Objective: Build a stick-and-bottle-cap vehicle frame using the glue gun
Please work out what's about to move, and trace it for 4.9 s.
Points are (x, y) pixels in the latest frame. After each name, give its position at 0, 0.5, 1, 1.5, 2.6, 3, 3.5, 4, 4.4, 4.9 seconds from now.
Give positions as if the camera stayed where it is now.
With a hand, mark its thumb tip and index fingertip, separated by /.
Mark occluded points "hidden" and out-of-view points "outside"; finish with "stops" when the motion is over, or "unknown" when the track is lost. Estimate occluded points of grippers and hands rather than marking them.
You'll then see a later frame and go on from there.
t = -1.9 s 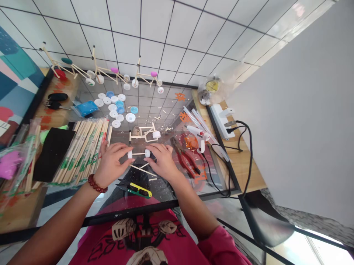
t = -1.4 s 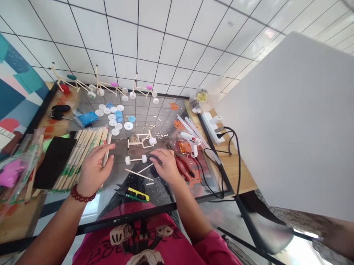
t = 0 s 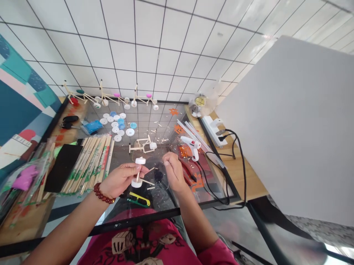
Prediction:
stick axle with two white bottle-cap wheels: (138, 173) (141, 175) (136, 166) (136, 165) (129, 159) (133, 164) (137, 172) (136, 168) (145, 169) (145, 170)
left hand: (144, 168)/(146, 171) (146, 170)/(148, 173) (139, 161)/(140, 161) (138, 164)/(137, 160) (133, 157)/(129, 162) (137, 161)/(133, 165) (141, 167)/(138, 173) (139, 166)/(138, 170) (135, 165)/(138, 169) (141, 169)/(139, 173)
right hand: (165, 161)/(164, 168) (146, 164)/(140, 160) (147, 167)/(147, 159) (136, 174)/(136, 163) (137, 178)/(148, 151) (137, 178)/(144, 155) (138, 170)/(137, 168) (142, 166)/(143, 166) (146, 166)/(146, 167) (146, 168)/(146, 169)

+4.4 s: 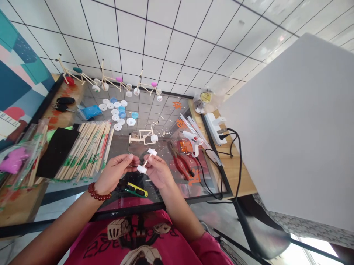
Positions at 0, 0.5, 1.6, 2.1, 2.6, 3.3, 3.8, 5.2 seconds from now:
stick axle with two white bottle-cap wheels: (147, 161) (147, 163) (150, 161) (151, 158) (141, 155) (136, 158) stops
left hand: (137, 156)/(138, 160) (143, 161)/(140, 164) (143, 159)/(140, 164) (146, 169)/(140, 157) (135, 161)/(133, 154) (131, 162)/(131, 154) (131, 161)/(133, 153) (117, 191)/(126, 185)
right hand: (148, 158)/(148, 159) (148, 160)/(147, 162) (151, 158)/(150, 159) (152, 158)/(151, 156) (147, 161)/(149, 152) (144, 164)/(142, 154) (145, 163)/(141, 153) (156, 176)/(154, 178)

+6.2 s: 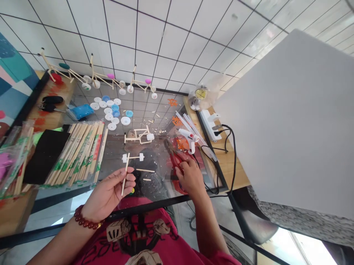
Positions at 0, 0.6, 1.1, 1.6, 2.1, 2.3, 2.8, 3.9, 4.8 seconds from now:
long wooden stick: (126, 174) (131, 178) (121, 190) (122, 194) (124, 196) (124, 196) (123, 198) (121, 188) (127, 182)
red-handled pliers: (175, 159) (167, 174) (165, 179) (175, 168) stops
left hand: (128, 175)/(131, 171) (134, 177)/(137, 178) (128, 193)/(126, 192) (126, 193)/(125, 196) (129, 194)/(128, 197) (128, 193)/(128, 197) (128, 193)/(128, 199) (123, 182)/(124, 176) (131, 178)/(131, 179)
right hand: (178, 167)/(179, 167) (171, 198)/(166, 201) (153, 207)/(151, 203) (173, 181)/(173, 171) (173, 179)/(175, 170) (174, 179)/(175, 170) (174, 179)/(175, 172) (153, 171)/(150, 171) (175, 181)/(180, 179)

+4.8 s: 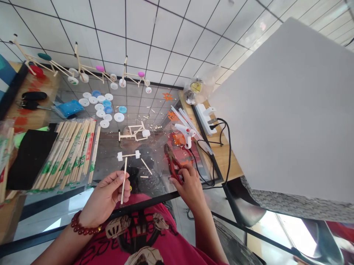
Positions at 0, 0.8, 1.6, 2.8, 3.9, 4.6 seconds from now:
long wooden stick: (124, 180) (124, 181) (128, 182) (116, 136) (132, 152) (129, 168)
short wooden stick: (146, 166) (146, 166) (146, 166) (122, 149) (130, 168) (142, 172)
red-handled pliers: (173, 163) (161, 191) (159, 162) (159, 174) (165, 172) (167, 177)
left hand: (128, 176)/(128, 177) (128, 183)/(128, 185) (133, 182)/(129, 186) (121, 140)/(121, 146) (136, 160)/(135, 156) (136, 167)/(135, 168)
right hand: (173, 176)/(177, 174) (160, 213)/(159, 212) (158, 176)/(157, 175) (154, 183)/(154, 181) (157, 183)/(156, 183) (172, 202)/(156, 192)

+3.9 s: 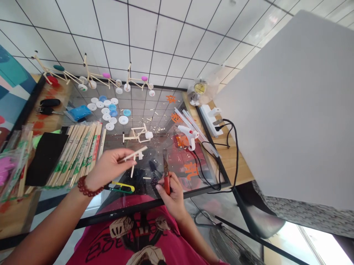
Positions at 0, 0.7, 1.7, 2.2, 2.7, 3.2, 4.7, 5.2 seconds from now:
long wooden stick: (134, 154) (131, 169) (137, 185) (137, 185) (141, 180) (144, 183) (137, 178) (134, 170)
short wooden stick: (133, 169) (140, 176) stops
red-handled pliers: (166, 174) (167, 178) (158, 192) (158, 193) (158, 193) (159, 192) (167, 175) (156, 173)
left hand: (138, 161)/(138, 157) (137, 168)/(137, 169) (145, 181)/(142, 184) (145, 177)/(144, 186) (145, 171)/(143, 186) (147, 185)/(145, 195) (145, 175)/(145, 171) (135, 163)/(134, 160)
right hand: (159, 185)/(158, 185) (173, 204)/(158, 194) (160, 219)/(150, 204) (157, 210)/(153, 213) (166, 213)/(156, 212) (165, 206)/(158, 183) (153, 192)/(158, 178) (140, 191)/(147, 176)

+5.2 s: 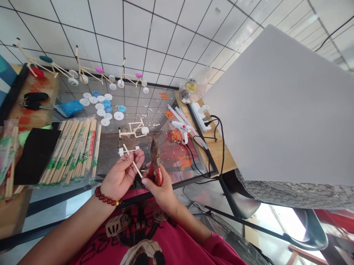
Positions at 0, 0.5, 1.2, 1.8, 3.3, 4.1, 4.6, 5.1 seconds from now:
long wooden stick: (133, 162) (145, 163) (135, 174) (137, 178) (137, 171) (140, 171) (135, 168) (138, 166)
red-handled pliers: (155, 163) (173, 156) (162, 171) (157, 178) (158, 170) (162, 165) (168, 159) (164, 159)
left hand: (133, 156)/(133, 153) (133, 160)/(129, 161) (143, 167)/(145, 168) (148, 172)/(146, 177) (149, 160)/(147, 171) (153, 160)/(145, 171) (143, 162)/(145, 161) (143, 164)/(148, 163)
right hand: (141, 180)/(147, 168) (159, 166)/(164, 158) (166, 195)/(163, 181) (165, 198)/(151, 184) (163, 181)/(158, 173) (165, 177)/(162, 170) (167, 171)/(165, 160) (159, 177)/(160, 159)

